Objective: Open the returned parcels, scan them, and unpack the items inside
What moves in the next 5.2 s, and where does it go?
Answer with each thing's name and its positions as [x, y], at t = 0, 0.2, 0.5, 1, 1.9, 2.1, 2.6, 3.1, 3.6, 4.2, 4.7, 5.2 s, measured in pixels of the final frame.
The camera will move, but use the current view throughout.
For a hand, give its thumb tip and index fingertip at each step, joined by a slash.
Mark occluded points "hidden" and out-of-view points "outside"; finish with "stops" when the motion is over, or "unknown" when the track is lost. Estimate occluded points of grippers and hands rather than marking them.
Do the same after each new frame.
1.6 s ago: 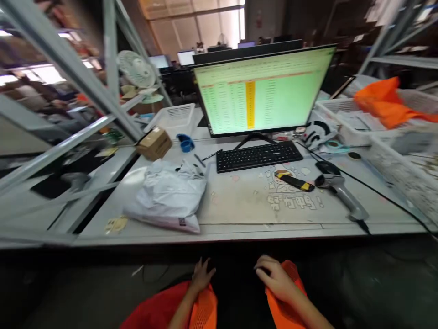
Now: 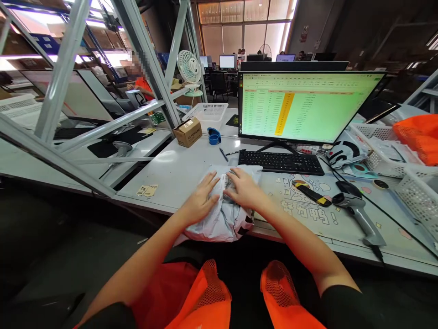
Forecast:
grey plastic mailer bag: [222, 207] [221, 208] [224, 208] [227, 209] [223, 204] [224, 197] [218, 205] [214, 208] [215, 208] [216, 197] [229, 182] [235, 185]
grey handheld barcode scanner: [357, 214] [357, 214] [357, 214] [357, 214] [369, 223] [338, 216] [361, 219] [384, 227] stops
left hand: [214, 196]/[217, 182] [216, 194]/[218, 183] [214, 195]/[217, 184] [234, 213]/[233, 190] [205, 182]/[203, 178] [213, 174]/[209, 170] [193, 182]/[194, 188] [193, 186]/[189, 192] [194, 185]/[192, 190] [210, 171]/[207, 168] [218, 169]/[210, 167] [219, 164]/[204, 163]
right hand: [222, 193]/[225, 177] [224, 212]/[230, 185] [238, 216]/[237, 192] [232, 221]/[236, 195] [351, 219]/[355, 218] [325, 229]/[321, 213] [343, 216]/[344, 212] [325, 187]/[332, 185] [291, 167]/[299, 168] [309, 200]/[313, 193] [313, 201]/[318, 191] [313, 200]/[319, 191]

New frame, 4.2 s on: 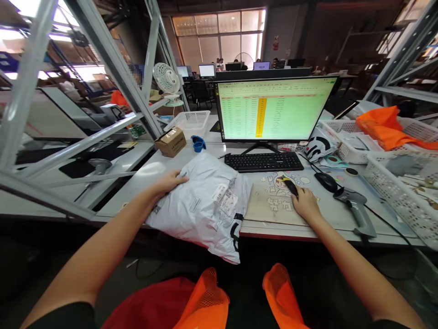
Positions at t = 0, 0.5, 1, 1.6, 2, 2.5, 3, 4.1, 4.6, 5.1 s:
grey plastic mailer bag: [204, 203] [215, 187] [220, 190] [218, 194] [215, 200] [208, 198] [214, 205] [221, 213] [226, 223] [228, 214]
black and yellow utility knife: [290, 186] [294, 187] [295, 187] [261, 209] [220, 201] [329, 167] [313, 208] stops
left hand: [193, 178]/[191, 176] [198, 175]/[192, 174] [199, 170]/[184, 171] [197, 181]/[181, 182] [190, 188]/[180, 194] [183, 184]/[175, 186] [219, 179]/[206, 187] [184, 184]/[178, 187] [207, 193]/[196, 199] [206, 219]/[213, 197]
right hand: [292, 194]/[296, 186] [296, 194]/[299, 185] [296, 193]/[300, 184] [265, 214]/[261, 195] [231, 205]/[228, 186] [326, 172]/[331, 167] [247, 198]/[242, 185] [251, 238]/[261, 244] [232, 248]/[212, 223] [224, 199]/[220, 201]

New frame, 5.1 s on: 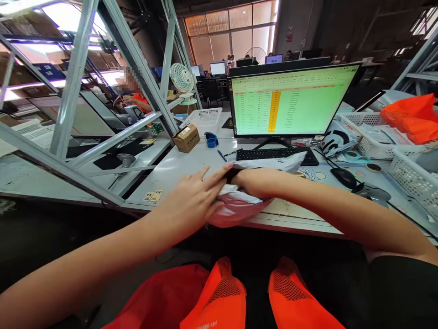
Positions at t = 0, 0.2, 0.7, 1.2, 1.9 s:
grey plastic mailer bag: [243, 201] [241, 204] [250, 207] [251, 206] [238, 207]
white and yellow garment pouch: hidden [228, 189] [254, 143] [248, 137] [232, 139]
left hand: [224, 203]/[230, 184] [212, 195]/[216, 181] [210, 191]/[219, 177] [221, 190]/[220, 180] [172, 171]/[157, 152]
right hand: [238, 188]/[235, 190] [247, 196]/[243, 201] [267, 137]/[275, 148] [264, 123]/[261, 125] [249, 128]/[249, 130]

